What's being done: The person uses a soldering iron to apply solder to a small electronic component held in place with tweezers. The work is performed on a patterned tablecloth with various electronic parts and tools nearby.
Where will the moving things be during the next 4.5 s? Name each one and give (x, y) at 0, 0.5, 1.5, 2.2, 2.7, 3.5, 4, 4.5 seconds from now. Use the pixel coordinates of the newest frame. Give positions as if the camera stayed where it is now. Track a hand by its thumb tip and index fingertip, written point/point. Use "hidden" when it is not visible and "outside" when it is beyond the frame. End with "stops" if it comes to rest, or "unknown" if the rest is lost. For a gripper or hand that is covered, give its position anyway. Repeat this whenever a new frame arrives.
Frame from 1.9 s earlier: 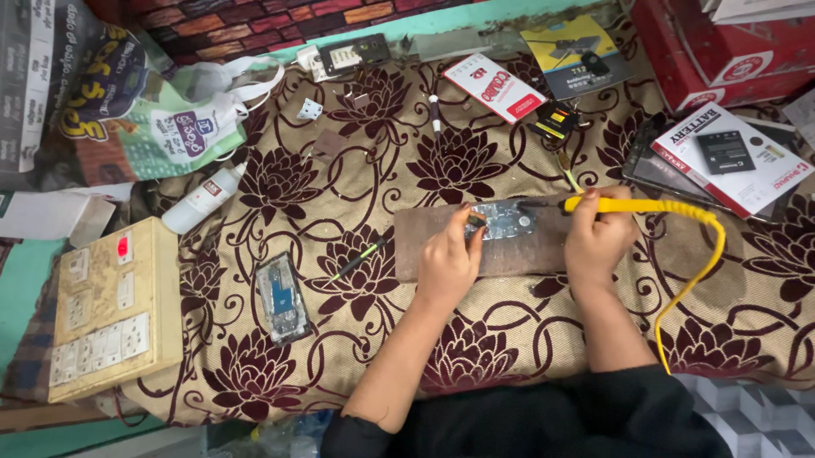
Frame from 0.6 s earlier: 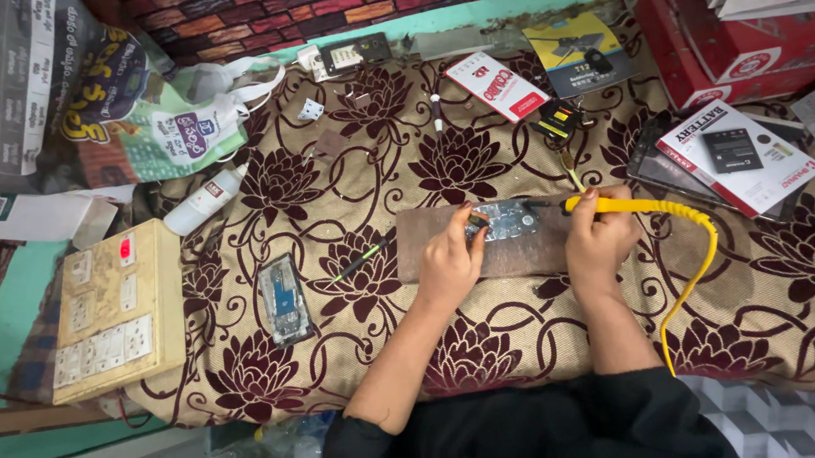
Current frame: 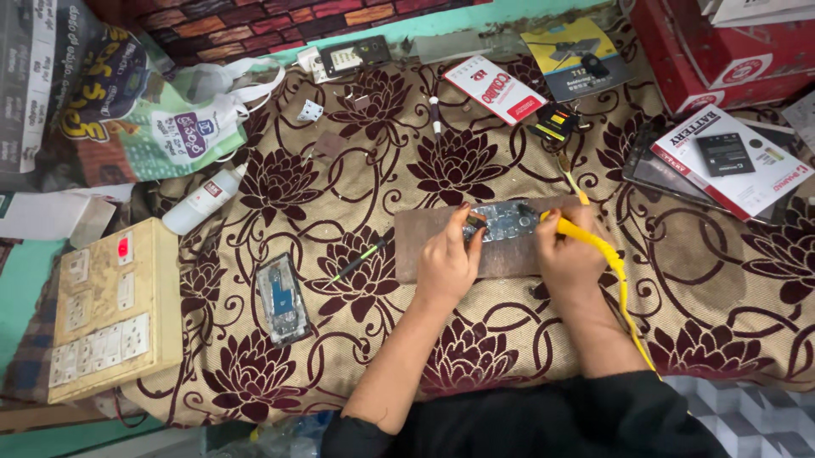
yellow soldering iron: (572, 230) (594, 219) (596, 216) (581, 226) (575, 230) (583, 222) stops
right hand: (551, 213)/(560, 215) (576, 203)/(579, 208) (575, 201)/(577, 206) (560, 212)/(565, 219) (550, 217)/(555, 221) (563, 209)/(566, 212) (560, 213)/(564, 220) (560, 213)/(566, 222)

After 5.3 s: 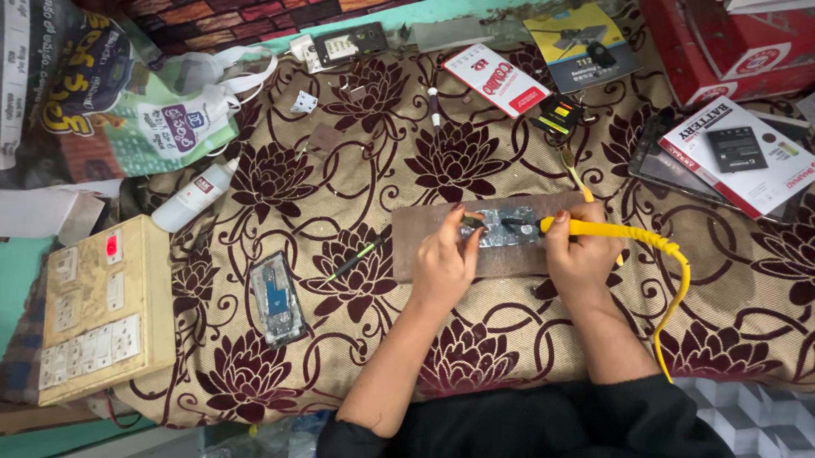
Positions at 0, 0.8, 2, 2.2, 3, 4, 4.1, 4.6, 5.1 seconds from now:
yellow soldering iron: (583, 228) (581, 228) (581, 233) (591, 222) (591, 215) (602, 212) (597, 212) (599, 211) (617, 204)
left hand: (478, 231)/(459, 210) (480, 229)/(464, 204) (483, 225)/(476, 204) (488, 233)/(484, 216) (483, 227)/(476, 211) stops
right hand: (562, 214)/(568, 221) (558, 214)/(564, 222) (556, 217)/(563, 225) (569, 208)/(573, 215) (573, 204)/(573, 209) (586, 199)/(586, 204) (580, 198)/(580, 206) (581, 198)/(584, 205) (603, 193)/(598, 198)

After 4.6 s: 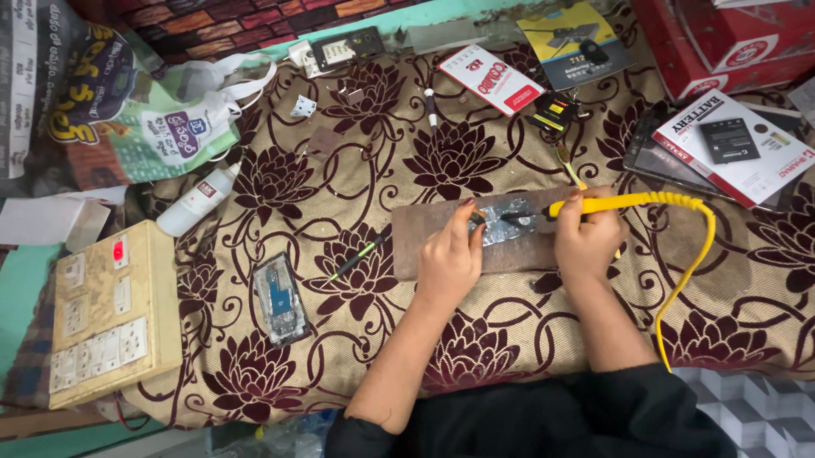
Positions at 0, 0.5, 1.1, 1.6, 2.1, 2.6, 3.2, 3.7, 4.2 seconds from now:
yellow soldering iron: (593, 205) (611, 198) (602, 198) (606, 198) (604, 199) (598, 199) (596, 201) (600, 201) (594, 203)
right hand: (575, 192)/(578, 199) (597, 187)/(593, 192) (586, 188)/(586, 192) (590, 189)/(589, 194) (590, 186)/(587, 193) (584, 188)/(584, 192) (582, 191)/(582, 197) (588, 189)/(585, 194) (577, 188)/(579, 198)

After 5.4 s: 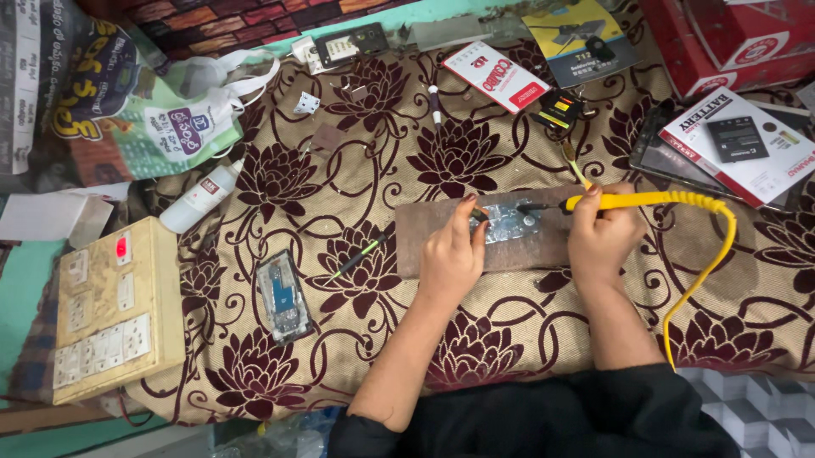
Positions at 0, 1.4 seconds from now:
right hand: (594, 188)/(594, 195) (611, 186)/(610, 191)

